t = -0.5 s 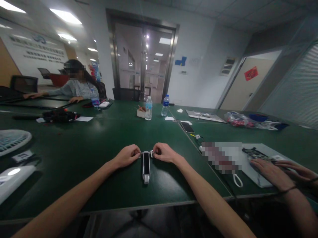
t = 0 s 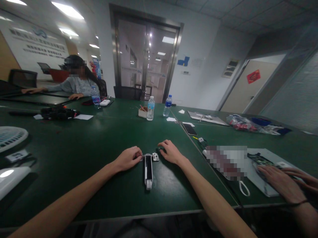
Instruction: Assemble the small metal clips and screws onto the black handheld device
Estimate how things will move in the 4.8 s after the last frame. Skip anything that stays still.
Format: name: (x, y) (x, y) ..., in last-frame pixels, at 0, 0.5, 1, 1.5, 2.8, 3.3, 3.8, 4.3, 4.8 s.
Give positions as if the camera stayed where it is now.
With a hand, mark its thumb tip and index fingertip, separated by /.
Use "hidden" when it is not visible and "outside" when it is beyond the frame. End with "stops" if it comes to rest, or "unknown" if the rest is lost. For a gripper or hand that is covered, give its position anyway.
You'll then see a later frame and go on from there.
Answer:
left hand: (142, 157)/(142, 157) (141, 154)/(141, 152) (146, 156)/(147, 154) (141, 157)/(140, 156) (142, 158)/(141, 156) stops
right hand: (161, 150)/(158, 146) (157, 149)/(156, 149) (146, 156)/(147, 156) (155, 158)/(155, 156) stops

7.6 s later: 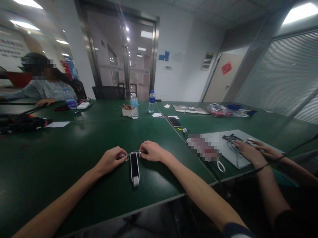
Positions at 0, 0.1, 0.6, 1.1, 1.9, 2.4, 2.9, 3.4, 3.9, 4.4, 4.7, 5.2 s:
black and silver handheld device: (135, 168) (135, 167) (140, 164) (140, 167) (153, 125) (154, 124) stops
left hand: (127, 157)/(126, 156) (127, 156)/(126, 156) (128, 156)/(127, 156) (130, 156)/(129, 154) (129, 159)/(132, 157) stops
right hand: (141, 155)/(141, 152) (141, 154)/(141, 151) (140, 149)/(141, 148) (133, 155)/(130, 151) (152, 123)/(151, 124) (153, 123)/(152, 121) stops

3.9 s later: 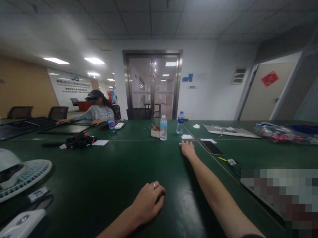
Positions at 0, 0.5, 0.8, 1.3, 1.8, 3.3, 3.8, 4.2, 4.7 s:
right hand: (184, 145)/(182, 141) (182, 143)/(181, 140) (182, 142)/(181, 140) (183, 143)/(181, 142) (180, 142)/(187, 138) (184, 143)/(191, 142) (194, 148)/(191, 148) (194, 154)/(191, 152) (192, 154)/(189, 151)

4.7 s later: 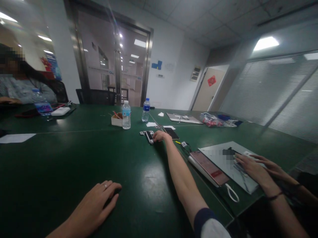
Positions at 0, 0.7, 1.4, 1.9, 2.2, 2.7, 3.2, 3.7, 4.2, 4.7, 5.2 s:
right hand: (154, 142)/(152, 140) (144, 137)/(144, 135) (145, 137)/(150, 136) (145, 137)/(149, 137) (145, 137)/(150, 138) (145, 136)/(149, 137) (145, 137)/(149, 137) (145, 136)/(149, 137) (147, 136)/(149, 132) (148, 136)/(150, 132) (150, 131)/(151, 134)

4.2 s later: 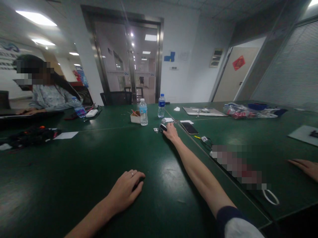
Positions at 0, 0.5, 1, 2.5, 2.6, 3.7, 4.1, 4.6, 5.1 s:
black and silver handheld device: (165, 130) (166, 129) (167, 130) hidden (163, 143) (138, 191) (139, 206) stops
left hand: (141, 183)/(146, 178) (141, 183)/(146, 179) (141, 184)/(146, 180) (141, 182)/(145, 175) (140, 180)/(143, 171) (146, 193)/(150, 181) (146, 188)/(149, 177) stops

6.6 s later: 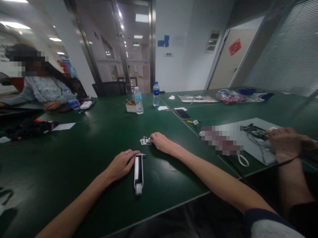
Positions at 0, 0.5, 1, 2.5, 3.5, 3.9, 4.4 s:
tiny metal screw: hidden (150, 140) (150, 140) (144, 152) stops
right hand: (151, 140)/(150, 141) (152, 144)/(151, 144) (153, 143)/(150, 142) (147, 153)/(145, 154) (144, 153)/(143, 154) (146, 154)/(143, 154) (146, 155)/(144, 155)

